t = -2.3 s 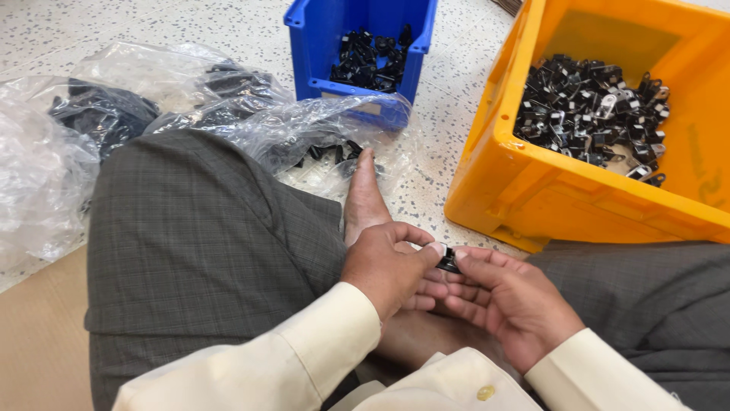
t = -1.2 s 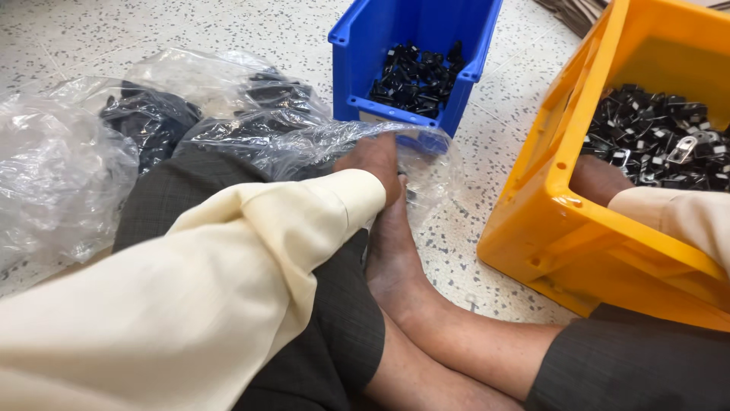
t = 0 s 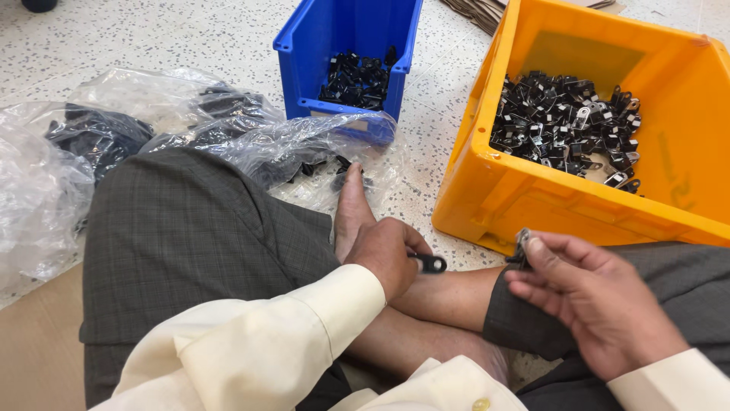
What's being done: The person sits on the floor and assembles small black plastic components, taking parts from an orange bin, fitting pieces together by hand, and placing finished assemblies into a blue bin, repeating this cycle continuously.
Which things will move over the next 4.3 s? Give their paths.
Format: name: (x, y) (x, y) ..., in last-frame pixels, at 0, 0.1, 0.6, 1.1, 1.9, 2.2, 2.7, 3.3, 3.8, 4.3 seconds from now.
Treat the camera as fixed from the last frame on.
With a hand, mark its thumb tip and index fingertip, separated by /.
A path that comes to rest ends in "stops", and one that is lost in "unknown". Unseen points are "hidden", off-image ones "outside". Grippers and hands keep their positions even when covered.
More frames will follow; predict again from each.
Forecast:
black oval plastic cover: (430, 264) (424, 281) (418, 288) (427, 273) (457, 292) (470, 275) (457, 264) (453, 264) (456, 271) (440, 262)
black and silver metal clip: (521, 248) (504, 274) (505, 275) (497, 259) (467, 282) (474, 275) (466, 262) (461, 266) (466, 265) (447, 258)
left hand: (421, 267)/(427, 253) (412, 277)/(420, 252) (410, 270)/(414, 257) (419, 259)/(413, 260) (447, 260)/(447, 261) (453, 276)/(453, 269) (453, 281)/(447, 246) (454, 279)/(440, 281) (452, 296)/(446, 289) (446, 275)/(435, 269)
right hand: (540, 253)/(527, 250) (515, 260)/(504, 257) (493, 281)/(496, 258) (496, 271)/(504, 247) (465, 296)/(472, 268) (474, 283)/(472, 265) (478, 269)/(475, 263) (476, 271)/(474, 268) (475, 271)/(476, 266) (475, 264)/(460, 274)

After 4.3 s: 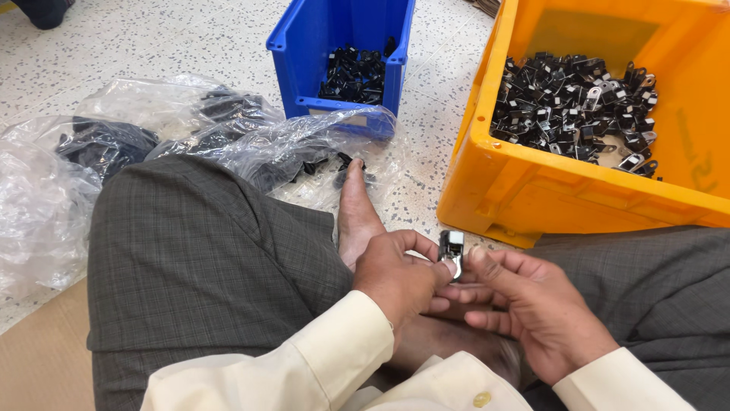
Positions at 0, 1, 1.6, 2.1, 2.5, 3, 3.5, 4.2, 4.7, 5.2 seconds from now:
black oval plastic cover: (447, 256) (448, 248) (438, 239) (440, 239) (454, 240) (447, 239) (450, 245) (446, 248) (452, 246) (453, 251)
black and silver metal clip: (454, 251) (450, 243) (435, 233) (440, 235) (457, 240) (452, 241) (451, 246) stops
left hand: (453, 268)/(441, 262) (449, 264)/(440, 262) (442, 248)/(431, 250) (451, 251)/(436, 249) (453, 239)/(450, 234) (460, 246)/(447, 232) (461, 245)/(451, 231) (453, 251)/(441, 239) (437, 239)/(439, 250) (442, 243)/(445, 254)
right hand: (483, 256)/(468, 267) (476, 268)/(464, 275) (463, 260)/(462, 256) (469, 258)/(462, 257) (492, 247)/(477, 254) (473, 251)/(466, 250) (472, 254)/(468, 252) (469, 263)/(463, 261) (466, 255)/(458, 263) (469, 266)/(459, 269)

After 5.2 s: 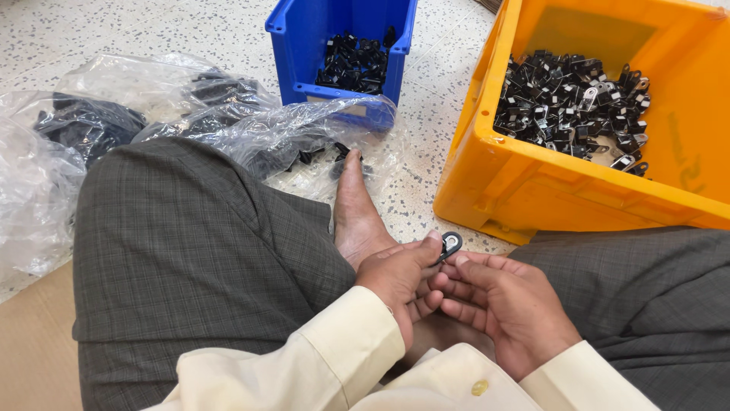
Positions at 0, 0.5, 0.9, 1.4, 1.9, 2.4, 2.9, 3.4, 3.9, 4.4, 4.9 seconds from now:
black oval plastic cover: (447, 245) (442, 247) outside hidden hidden hidden hidden hidden hidden hidden hidden
black and silver metal clip: (448, 245) (445, 247) outside hidden hidden hidden hidden hidden hidden hidden hidden
black oval plastic cover: hidden hidden hidden hidden (376, 172) (415, 209) (446, 232) (433, 282) (459, 276) (462, 263) (457, 259)
black and silver metal clip: hidden hidden hidden hidden hidden (518, 142) (568, 196) (506, 255) (478, 262) (469, 268) (470, 253)
left hand: (437, 238)/(440, 249) (442, 241)/(439, 245) (364, 171)/(357, 171) (348, 170)/(327, 158) (366, 164)/(362, 154) (414, 205)/(408, 194) (442, 221)/(433, 212) (430, 268)/(424, 260) (450, 252)/(445, 258) (454, 258)/(453, 251) (457, 263)/(464, 246)
right hand: (463, 261)/(453, 263) (470, 250)/(462, 255) (497, 20)/(497, 24) (362, 141)/(291, 163) (355, 180)/(320, 181) (509, 158)/(492, 150) (585, 193)/(597, 174) (501, 260)/(509, 237) (478, 271)/(484, 252) (470, 278)/(474, 254) (480, 262)/(474, 258)

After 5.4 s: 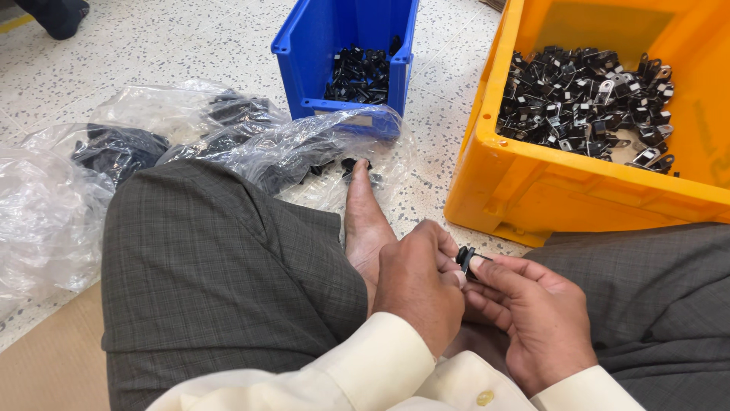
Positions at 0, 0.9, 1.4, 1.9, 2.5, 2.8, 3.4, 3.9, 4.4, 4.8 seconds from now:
black oval plastic cover: (465, 260) (461, 274) (462, 271) (459, 262) (458, 270) (456, 267) (449, 256) (451, 267) (460, 264) (480, 254)
black and silver metal clip: (477, 258) (469, 267) (464, 268) (466, 260) (463, 267) (457, 268) (448, 255) (454, 268) (463, 263) (482, 255)
left hand: (454, 276)/(451, 258) (467, 287)/(452, 253) (463, 285)/(464, 243) (462, 278)/(460, 247) (462, 284)/(457, 254) (460, 282)/(456, 252) (460, 263)/(442, 240) (474, 272)/(455, 257) (480, 265)/(468, 255) (473, 255)/(472, 259)
right hand: (488, 266)/(487, 263) (492, 267)/(485, 273) (483, 277)/(486, 272) (482, 272)/(473, 274) (483, 277)/(476, 281) (480, 280)/(483, 278) (479, 275)/(478, 273) (488, 265)/(484, 265) (494, 265)/(488, 264) (502, 269)/(489, 278)

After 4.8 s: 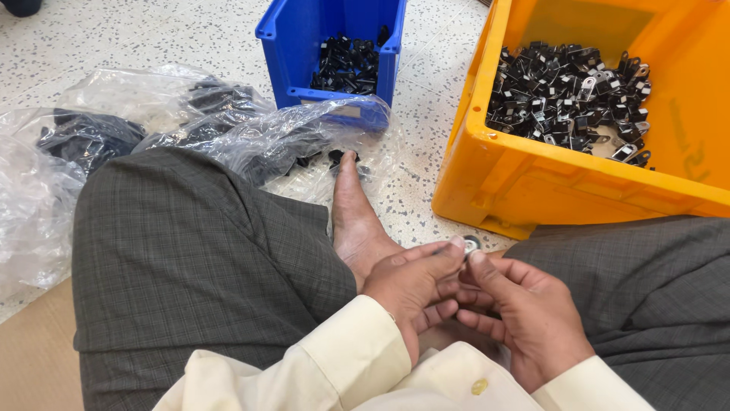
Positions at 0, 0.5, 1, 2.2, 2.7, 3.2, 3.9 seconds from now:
black oval plastic cover: (467, 247) (443, 245) (455, 257) hidden hidden hidden hidden
black and silver metal clip: (468, 248) (444, 245) (454, 255) hidden hidden hidden hidden
left hand: (460, 247)/(458, 251) (444, 244)/(440, 250) (431, 254)/(444, 255) (329, 197)/(318, 168) (327, 164)/(326, 151) (345, 174)/(343, 162) (354, 160)/(348, 153)
right hand: (487, 261)/(475, 270) (482, 255)/(469, 256) (483, 251)/(477, 252) (405, 131)/(376, 140) (371, 150)/(311, 164) (439, 143)/(427, 136) (563, 163)/(558, 149)

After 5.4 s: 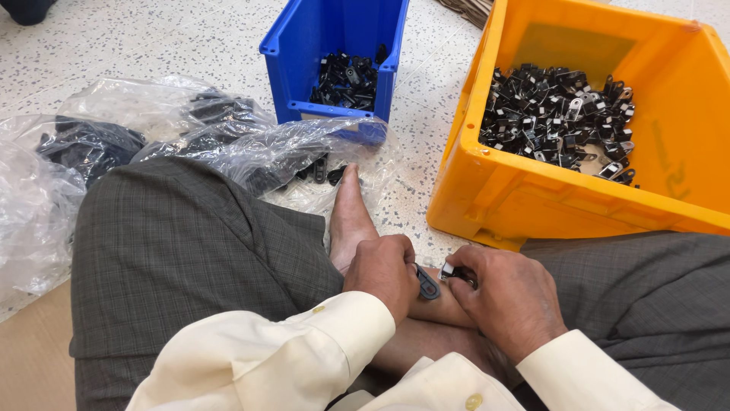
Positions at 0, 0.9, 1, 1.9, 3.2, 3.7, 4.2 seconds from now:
black oval plastic cover: (425, 283) (429, 272) (429, 268) (449, 257) (436, 255) (449, 257) (441, 253)
black and silver metal clip: (456, 273) (471, 268) (472, 251) (457, 265) (448, 252) (457, 250) (450, 249)
left hand: (413, 268)/(410, 264) (413, 257)/(408, 257) (414, 253)/(410, 253) (439, 259)/(434, 252) (438, 273)/(422, 248) (458, 271)/(448, 243) (445, 265)/(440, 232)
right hand: (448, 281)/(451, 258) (465, 274)/(470, 255) (475, 259)/(476, 243) (456, 276)/(461, 252) (458, 257)/(456, 251) (477, 247)/(452, 261) (472, 246)/(460, 255)

